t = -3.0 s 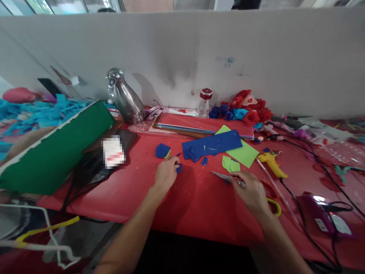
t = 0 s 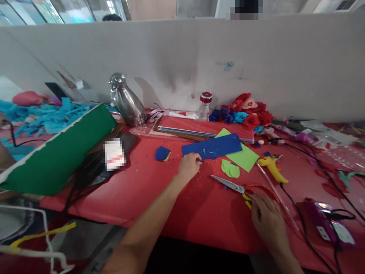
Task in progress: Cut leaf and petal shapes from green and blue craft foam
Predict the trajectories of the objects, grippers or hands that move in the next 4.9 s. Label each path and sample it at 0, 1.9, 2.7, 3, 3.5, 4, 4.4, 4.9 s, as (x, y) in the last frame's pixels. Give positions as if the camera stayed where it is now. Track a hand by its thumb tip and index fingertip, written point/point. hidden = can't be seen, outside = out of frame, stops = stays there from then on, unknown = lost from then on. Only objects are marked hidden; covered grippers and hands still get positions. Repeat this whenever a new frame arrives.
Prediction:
green foam petal: (227, 167) (227, 167) (227, 167) (230, 167) (260, 155) (195, 154) stops
left hand: (200, 162)/(201, 161) (149, 216)/(164, 213) (191, 154)/(186, 147) (190, 149)/(186, 145) (189, 150)/(187, 142) (178, 143)/(190, 145) (178, 142)/(193, 142) (187, 145)/(196, 141)
right hand: (254, 203)/(246, 196) (233, 172)/(236, 169) (240, 167)/(241, 163) (236, 164)/(240, 159) (259, 156)/(259, 162) (195, 154)/(197, 157) (196, 156)/(199, 158) (197, 156)/(200, 157)

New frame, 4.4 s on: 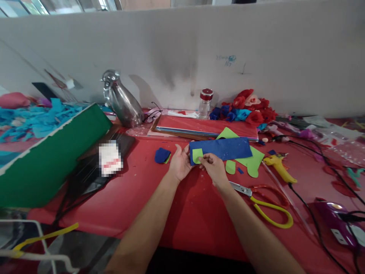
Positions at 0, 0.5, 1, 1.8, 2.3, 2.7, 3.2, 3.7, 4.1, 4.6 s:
long blue foam strip: (220, 149) (221, 150) (219, 153) (214, 144) (217, 140) (214, 142) (221, 143) (222, 143) (218, 145) (214, 144)
green foam petal: (198, 155) (199, 156) (206, 155) (220, 144) (218, 144) (216, 146) (202, 153) (202, 153) (199, 153) (195, 150)
left hand: (178, 144)/(195, 142) (188, 145)/(197, 141) (197, 153)/(197, 151) (206, 167)/(205, 153) (194, 151)/(191, 142) (193, 149)/(193, 149) (201, 163)/(201, 152) (203, 157)/(201, 153) (199, 155)/(197, 153) (195, 152)/(192, 150)
right hand: (198, 157)/(201, 159) (199, 157)/(202, 159) (207, 155)/(209, 159) (219, 148)/(223, 155) (217, 149)/(218, 154) (215, 149)/(216, 155) (199, 157)/(203, 162) (199, 158)/(202, 163) (207, 153)/(214, 153) (207, 151)/(208, 153)

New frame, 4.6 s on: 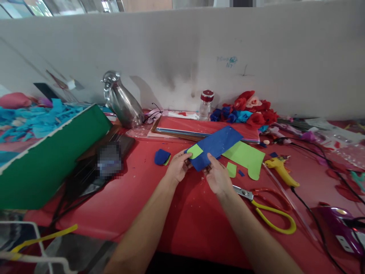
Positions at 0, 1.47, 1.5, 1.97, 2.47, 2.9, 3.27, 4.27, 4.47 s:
scissors with yellow and red handles: (251, 196) (251, 196) (250, 196) (236, 201) (210, 180) (209, 178) (209, 180) (207, 173) (206, 173)
long blue foam strip: (214, 146) (208, 150) (208, 150) (205, 151) (206, 151) (208, 150) (208, 151) (211, 152) (211, 152)
green foam petal: (195, 151) (185, 154) (185, 154) (182, 152) (183, 153) stops
left hand: (195, 154)/(192, 152) (190, 156)/(188, 155) (190, 156)/(188, 155) (187, 153)/(186, 152) (189, 154)/(188, 153) (190, 155)/(189, 153) (190, 155)/(189, 153) (192, 155)/(191, 154) (193, 156)/(191, 156)
right hand: (208, 153)/(209, 155) (269, 210)/(254, 193) (269, 210)/(253, 193) (244, 212)/(234, 208) (212, 176)/(213, 192) (208, 175)/(215, 191) (207, 179)/(216, 194) (208, 172)/(215, 191) (205, 171)/(213, 189)

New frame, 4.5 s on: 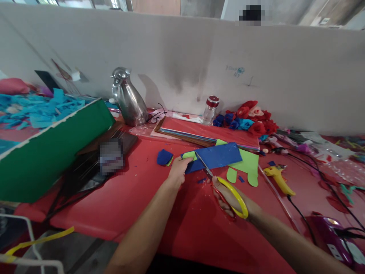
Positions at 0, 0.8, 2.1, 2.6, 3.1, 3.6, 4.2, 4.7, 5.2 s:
scissors with yellow and red handles: (212, 177) (211, 177) (238, 166) (231, 172) (231, 171) (226, 186) (220, 187) stops
long blue foam strip: (214, 156) (226, 160) stops
green foam petal: (189, 156) (188, 156) (213, 165) (212, 185) (212, 184) (190, 144) (200, 153) stops
short blue foam piece: hidden (192, 164) (216, 179) (220, 195) (222, 194) (201, 140) (210, 147) stops
left hand: (196, 159)/(194, 158) (194, 158)/(190, 157) (220, 169)/(216, 166) (219, 179)/(216, 179) (222, 184)/(217, 182) (193, 142)/(185, 142) (202, 150)/(196, 151) stops
right hand: (209, 174)/(215, 193) (208, 175)/(213, 194) (220, 170)/(231, 163) (219, 184)/(223, 169) (218, 182)/(223, 168) (221, 200)/(217, 186) (219, 195)/(208, 191) (220, 192)/(209, 188) (220, 192)/(209, 187)

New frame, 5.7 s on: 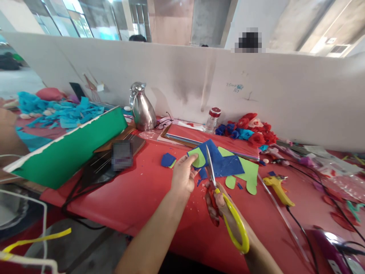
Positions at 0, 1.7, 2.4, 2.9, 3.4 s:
scissors with yellow and red handles: (216, 187) (218, 189) (218, 189) (234, 176) (223, 179)
green foam petal: (197, 158) (203, 166) (201, 168) (202, 173) (206, 194)
short blue foam piece: (206, 152) (208, 165) (206, 167) (202, 174) (205, 195)
left hand: (199, 154)/(194, 156) (205, 162)/(202, 162) (205, 165)/(202, 165) (206, 170)/(205, 172) (208, 195)/(202, 193)
right hand: (215, 192)/(206, 189) (217, 191)/(211, 197) (216, 186)/(213, 199) (227, 182)/(225, 176) (211, 191)/(216, 176)

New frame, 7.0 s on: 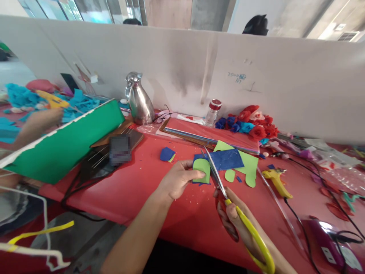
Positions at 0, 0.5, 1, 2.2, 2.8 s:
scissors with yellow and red handles: (225, 197) (227, 201) (232, 198) hidden (218, 195)
green foam petal: (201, 170) (198, 172) (195, 173) (194, 166) (195, 167)
short blue foam piece: (201, 173) (198, 174) (194, 176) (192, 166) (194, 167)
left hand: (207, 175)/(207, 171) (203, 177)/(204, 173) (199, 179)/(202, 175) (202, 165)/(198, 164) (204, 166)/(201, 164)
right hand: (227, 204)/(213, 197) (226, 207)/(216, 204) (228, 202)/(221, 201) unknown

